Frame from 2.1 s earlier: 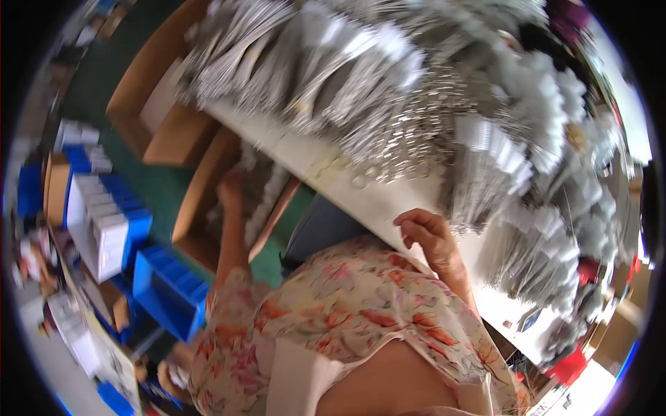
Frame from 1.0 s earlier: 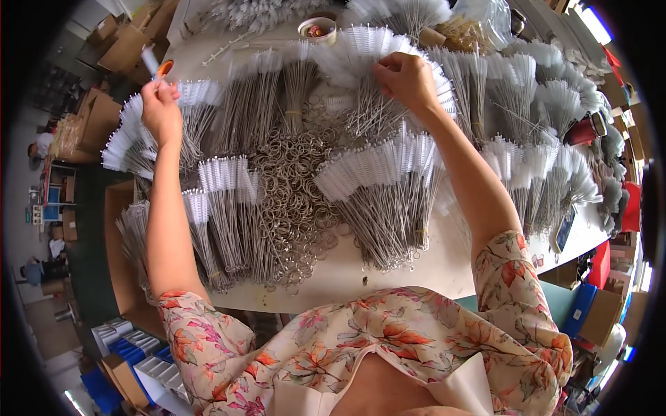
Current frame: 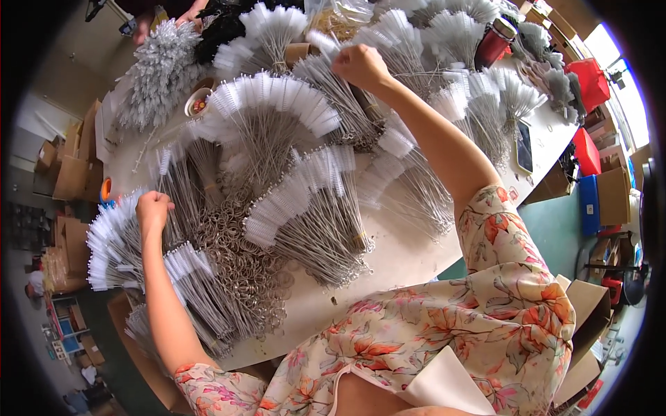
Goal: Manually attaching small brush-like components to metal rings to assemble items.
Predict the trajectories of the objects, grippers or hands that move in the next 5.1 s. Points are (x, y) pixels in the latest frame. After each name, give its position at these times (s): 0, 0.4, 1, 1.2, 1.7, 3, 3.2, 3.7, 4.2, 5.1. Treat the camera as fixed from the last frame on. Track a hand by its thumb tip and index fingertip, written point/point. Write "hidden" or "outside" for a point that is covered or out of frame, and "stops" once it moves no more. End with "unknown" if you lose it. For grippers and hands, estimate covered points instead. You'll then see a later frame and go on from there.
bunch of white wire brushes: (331, 50) (392, 23) outside (294, 69) (330, 302) (373, 254) (319, 275) (342, 285) (285, 301) (293, 301)
metal ring: hidden hidden hidden hidden hidden (245, 246) (254, 274) (272, 316) (268, 328) (274, 316)
white wire brush: (140, 198) (119, 199) (158, 208) (182, 213) hidden hidden hidden hidden hidden hidden
left hand: (165, 196)/(165, 203) (131, 219)/(136, 209) (192, 274)/(205, 263) (245, 243)/(239, 219) (302, 295)/(298, 291) (244, 253)/(238, 250) (242, 285)/(245, 274) (264, 326)/(256, 314) (265, 344)/(250, 335) (257, 324)/(254, 307)
right hand: (338, 63)/(340, 62) (399, 31)/(406, 31) outside (277, 129)/(260, 149) (290, 241)/(278, 251) (363, 275)/(358, 273) (309, 306)/(305, 301) (286, 337)/(280, 335) (276, 337)/(276, 333) (289, 325)/(291, 323)

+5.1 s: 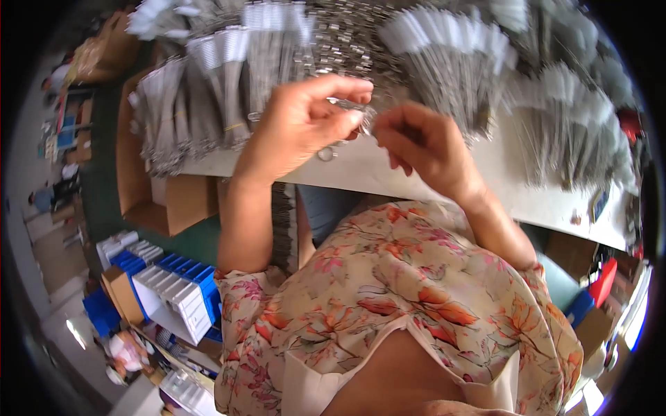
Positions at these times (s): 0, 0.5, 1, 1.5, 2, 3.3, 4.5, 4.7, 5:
bunch of white wire brushes: (383, 127) (448, 164) (423, 167) stops
metal ring: (365, 118) (368, 167) stops
bunch of white wire brushes: hidden hidden hidden (490, 70) (531, 103) hidden (503, 133) (473, 119) (416, 121)
white wire brush: hidden hidden hidden hidden outside (401, 2) hidden hidden hidden
left hand: (349, 106)/(358, 87) (192, 100)/(188, 109) (181, 108)/(182, 111) (309, 58)/(292, 65) (270, 20)/(276, 2) (422, 70)/(435, 71) (420, 104)/(406, 89) (422, 102)/(404, 99) (472, 162)/outside
right hand: (385, 135)/(384, 138) (399, 183)/(392, 175) (475, 57)/(478, 69) (498, 114)/(479, 114) (541, 128)/(538, 126) (609, 108)/(603, 95) (438, 71)/(430, 72) (439, 90)/(431, 94) (428, 127)/(412, 130)

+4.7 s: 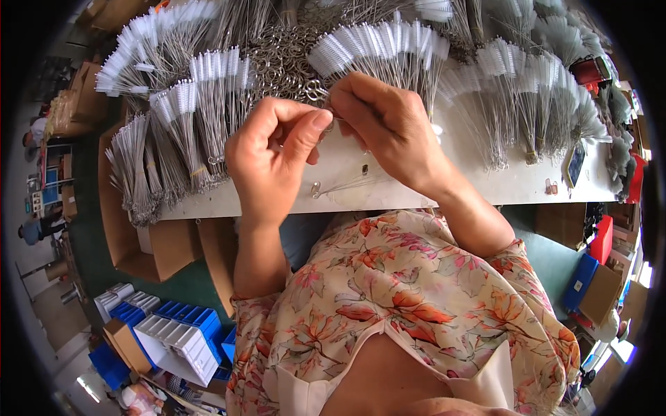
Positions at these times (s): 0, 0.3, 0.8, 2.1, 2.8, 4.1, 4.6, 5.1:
bunch of white wire brushes: (359, 183) (359, 183) hidden (374, 200) (344, 156) (347, 146) (323, 143) (310, 160)
metal ring: (315, 190) (315, 190) hidden (309, 187) (318, 145) (302, 137) (288, 128) (275, 124)
bunch of white wire brushes: (385, 120) (330, 137) (366, 167) (346, 191) (328, 129) hidden hidden hidden
left hand: (328, 119)/(314, 121) (343, 162)/(289, 17) (355, 184)/(346, 167) (299, 184)/(310, 171) (310, 155)/(299, 117) (285, 141)/(288, 103) (284, 124)/(288, 113) (246, 118)/(268, 113)
right hand: (343, 102)/(340, 108) (341, 140)/(330, 146) (359, 171)/(355, 181) (340, 193)/(339, 192) (334, 127)/(331, 133) (321, 127)/(316, 136) (320, 134)/(314, 142) (309, 129)/(303, 126)

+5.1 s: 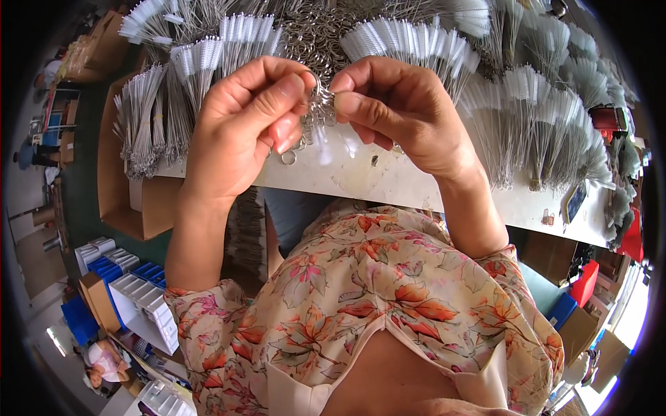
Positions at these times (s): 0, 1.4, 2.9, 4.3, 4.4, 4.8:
bunch of white wire brushes: (331, 135) (217, 183) hidden hidden hidden hidden
bunch of white wire brushes: hidden hidden outside (530, 4) (526, 1) (511, 7)
white wire brush: hidden hidden outside (146, 79) (150, 81) (157, 85)
left hand: (284, 75)/(306, 76) (254, 171)/(250, 163) outside/(278, 1) (157, 106)/(175, 97) (160, 107)/(179, 99) (169, 114)/(188, 107)
right hand: (343, 102)/(335, 98) (330, 184)/(330, 183) outside (530, 8)/(534, 10) (517, 15)/(520, 15) (486, 18)/(493, 20)

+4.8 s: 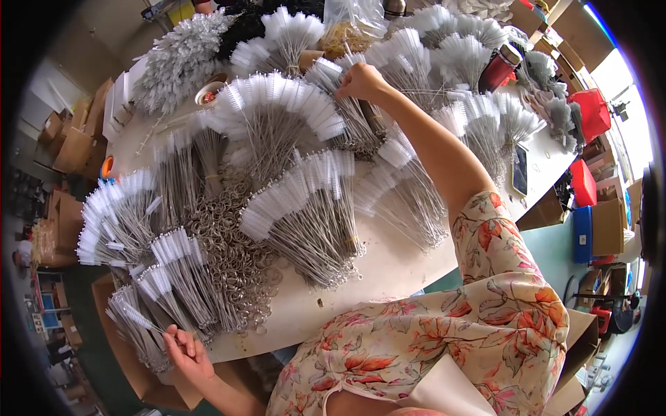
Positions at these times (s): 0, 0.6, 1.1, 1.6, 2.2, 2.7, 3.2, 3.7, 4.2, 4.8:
bunch of white wire brushes: (352, 60) (404, 56) (426, 10) (308, 228) (451, 214) (378, 293) (351, 271) (353, 294) (348, 296) (281, 306)
metal ring: hidden hidden hidden hidden hidden hidden (281, 283) (294, 322) (285, 332) (269, 326)
white wire brush: (140, 319) (155, 329) (157, 318) hidden hidden hidden hidden hidden hidden hidden
left hand: (163, 336)/(172, 327) (170, 343)/(178, 332) (173, 335)/(183, 324) (312, 257)/(310, 249) (362, 309)/(359, 298) (335, 316)/(333, 312) (283, 289)/(279, 287) (281, 311)/(288, 308) (285, 331)/(274, 318) (270, 328)/(256, 316)
right hand: (339, 92)/(346, 88) (412, 71)/(413, 67) (421, 24)/(419, 24) (314, 293)/(298, 267) (383, 269)/(391, 268) (367, 307)/(364, 307) (342, 284)/(338, 281) (308, 337)/(303, 334) (302, 340)/(297, 340) (276, 330)/(279, 327)

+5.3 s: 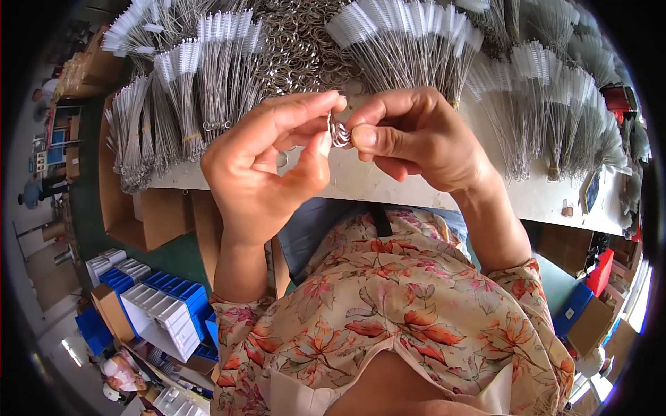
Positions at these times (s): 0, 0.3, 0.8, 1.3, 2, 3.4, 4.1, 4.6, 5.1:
bunch of white wire brushes: (349, 135) (350, 125) (420, 156) stops
metal ring: (332, 127) (338, 122) (328, 172) (329, 167) (329, 167) (329, 167) (329, 167) hidden hidden
bunch of white wire brushes: hidden hidden hidden hidden (498, 75) (594, 97) hidden (374, 210) (418, 161)
white wire brush: hidden hidden hidden hidden (142, 111) (106, 98) outside hidden hidden
left hand: (326, 134)/(328, 94) (325, 127)/(337, 90) (242, 63)/(229, 70) (238, 64)/(231, 68) (156, 115)/(155, 126) (115, 122)/(118, 113) (368, 72)/(379, 65) (440, 129)/(441, 110) (455, 236)/(477, 99)
right hand: (359, 134)/(354, 144) (358, 122)/(354, 125) (347, 176)/(343, 169) (385, 41)/(394, 38) (494, 105)/(501, 99) (603, 107)/(599, 104) (600, 107)/(602, 88) (494, 106)/(463, 89) (434, 159)/(421, 160)

